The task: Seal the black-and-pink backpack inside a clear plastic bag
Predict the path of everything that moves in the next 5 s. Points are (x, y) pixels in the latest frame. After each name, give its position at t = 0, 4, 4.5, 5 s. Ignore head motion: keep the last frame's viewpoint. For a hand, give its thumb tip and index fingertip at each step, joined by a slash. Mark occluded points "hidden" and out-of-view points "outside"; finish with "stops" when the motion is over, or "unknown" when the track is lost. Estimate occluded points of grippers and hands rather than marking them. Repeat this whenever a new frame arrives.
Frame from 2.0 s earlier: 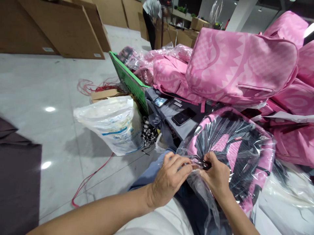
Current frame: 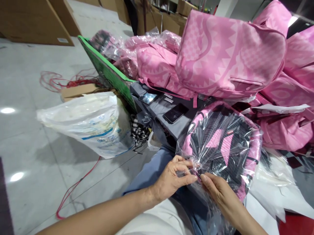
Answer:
small black thread snips: (198, 174) hidden hidden outside
left hand: (195, 179)/(191, 182) (156, 112)/(153, 117) (204, 136)/(197, 132) outside

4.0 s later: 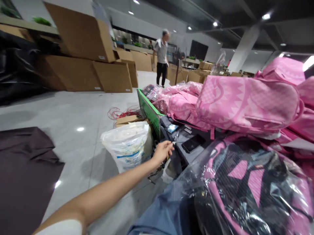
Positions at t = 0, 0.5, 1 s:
left hand: (177, 141)/(173, 146) (218, 169)/(212, 165) unknown

